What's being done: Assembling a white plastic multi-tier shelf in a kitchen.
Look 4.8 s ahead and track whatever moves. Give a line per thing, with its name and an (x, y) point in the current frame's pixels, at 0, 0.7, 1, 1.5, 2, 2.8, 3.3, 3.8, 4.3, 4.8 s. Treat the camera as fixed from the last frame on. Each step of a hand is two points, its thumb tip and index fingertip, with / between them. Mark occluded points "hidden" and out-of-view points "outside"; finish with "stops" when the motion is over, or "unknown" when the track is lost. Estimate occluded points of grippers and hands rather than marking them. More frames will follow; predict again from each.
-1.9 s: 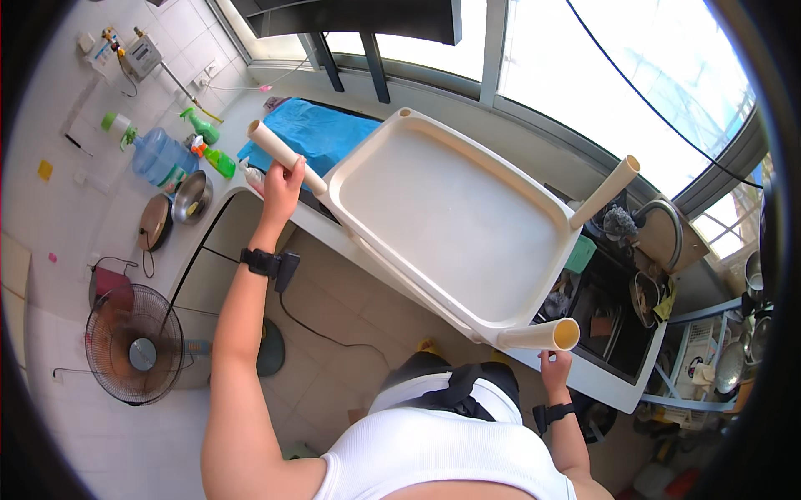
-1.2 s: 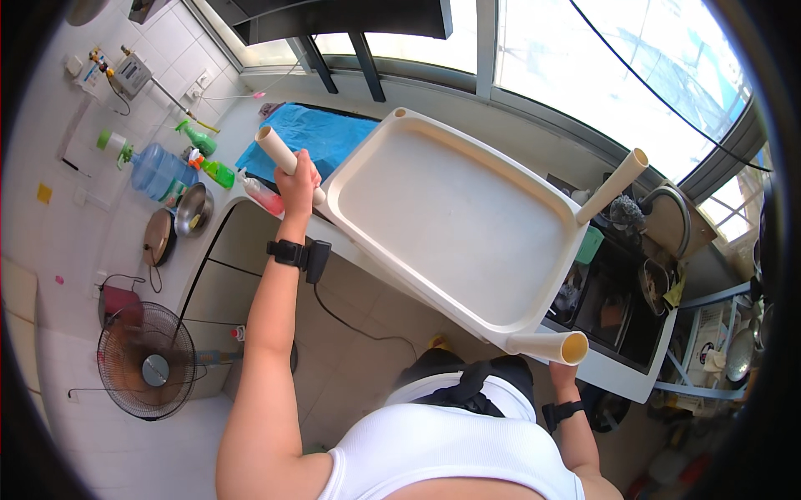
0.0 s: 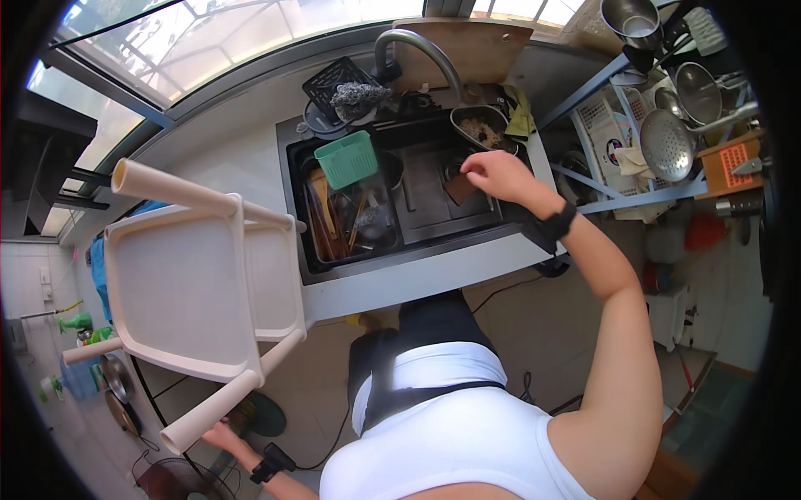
white plastic tube: (407, 190) (403, 176) (411, 167) (477, 220) (467, 172) (451, 152) (436, 155) (415, 159) (443, 165) (460, 194)
left hand: (199, 406)/(201, 405) (340, 369)/(343, 367) (364, 334)/(363, 327) (378, 233)/(380, 226) (400, 146)/(387, 110) (405, 138)/(390, 104) (399, 159)/(403, 131) (392, 167)/(391, 157) (420, 171)/(417, 162) (426, 164)/(421, 139)
right hand: (472, 173)/(468, 168) (405, 202)/(413, 187) (415, 185)/(427, 172) (481, 218)/(476, 219) (481, 183)/(476, 175) (461, 163)/(462, 150) (451, 166)/(452, 151) (457, 179)/(466, 164) (462, 195)/(468, 175) (480, 212)/(479, 200)

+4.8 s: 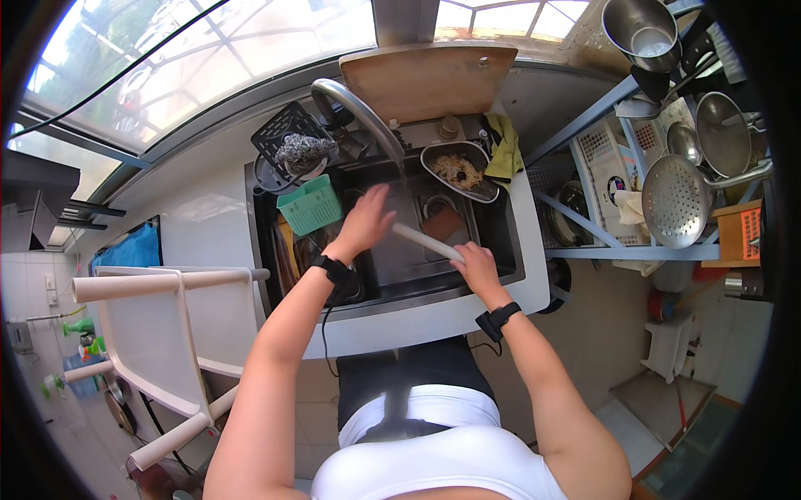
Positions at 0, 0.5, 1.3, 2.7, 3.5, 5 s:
white plastic tube: (429, 242) (456, 273) (416, 254) (119, 345) (120, 218) (105, 213)
left hand: (391, 212)/(386, 184) (359, 165)/(355, 143) (368, 298)/(367, 288) (100, 394)/(90, 387) (91, 262)/(85, 257) (93, 271)/(74, 263)
right hand: (453, 260)/(453, 247) (472, 281)/(474, 267) (437, 287)/(435, 267) (363, 315)/(358, 307) (381, 353)/(382, 349) (335, 355)/(333, 346)

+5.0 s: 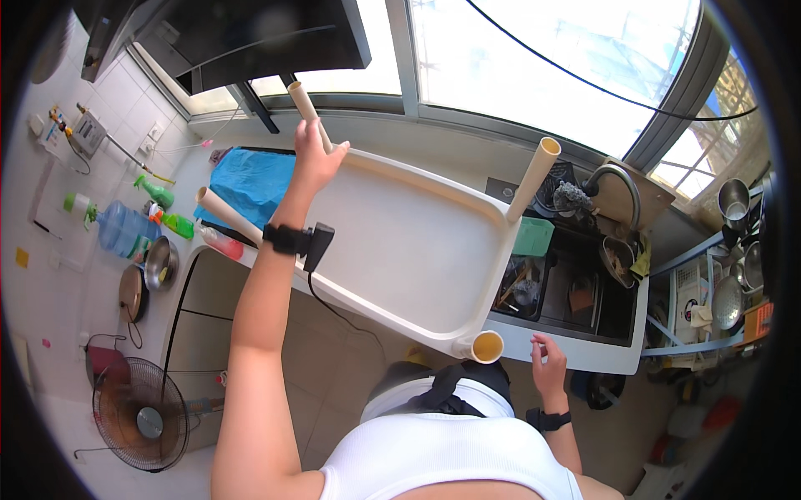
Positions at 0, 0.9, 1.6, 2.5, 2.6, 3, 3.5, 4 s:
white plastic shelf base with trays: (398, 247) (391, 252) (348, 401) (372, 428) (377, 420) (378, 395) (370, 376) (372, 373)
white plastic tube: (312, 117) (384, 289) stops
left hand: (345, 142)/(318, 116) (277, 235)/(272, 227) (277, 469)/(267, 468) (360, 485)/(354, 488) (365, 476)/(358, 479) (372, 448)/(365, 452) (367, 422)/(361, 426) (390, 424)/(379, 428)
right hand: (536, 343)/(535, 337) (495, 295)/(489, 289) (460, 353)/(453, 353) (424, 390)/(424, 389) (426, 383)/(425, 382) (420, 358)/(418, 357) (401, 333)/(401, 330) (437, 330)/(435, 330)

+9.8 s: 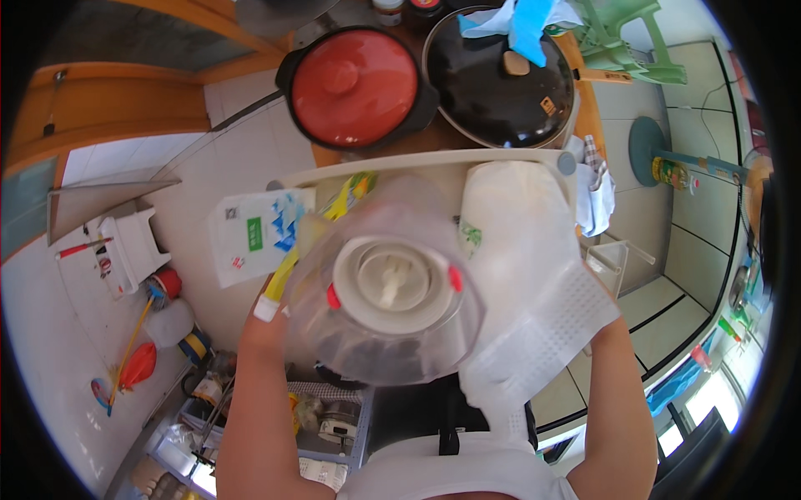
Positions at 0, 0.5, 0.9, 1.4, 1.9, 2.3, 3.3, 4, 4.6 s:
white upper shelf section with gray corner caps: (419, 244) (419, 235) (434, 232) stops
filled white plastic bag: (526, 275) (526, 275) (526, 275) (514, 264) (576, 347) (618, 458) (507, 487) (395, 466) (303, 337)
left hand: (326, 266)/(324, 252) (266, 282)/(260, 267) (242, 332)/(218, 315) (413, 354)/(425, 326) (344, 329)/(347, 302) (359, 293)/(364, 264) (515, 413)/(532, 405) (368, 441)/(401, 443) (283, 353)/(284, 352)

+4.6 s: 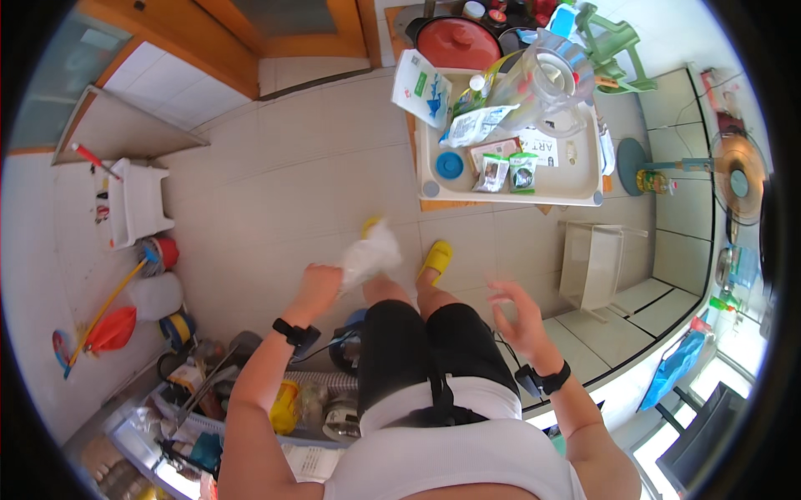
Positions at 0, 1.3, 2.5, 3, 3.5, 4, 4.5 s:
filled white plastic bag: (369, 254) hidden (313, 206) (313, 206) (313, 206) (313, 206) hidden
bunch of yellow and white pouches: (453, 102) (453, 102) (272, 153) (274, 223) (289, 234) stops
left hand: (333, 282)/(334, 280) (374, 189)/(346, 148) (257, 162)/(249, 161) (271, 232)/(270, 232) (296, 250)/(283, 259) (264, 257)/(243, 250) (379, 170)/(352, 121)
right hand: (495, 307)/(494, 285) (547, 297)/(543, 293) (549, 316)/(544, 312) (548, 297)/(543, 296) (557, 279)/(553, 278) (567, 299)/(562, 296) (567, 301)/(565, 297)

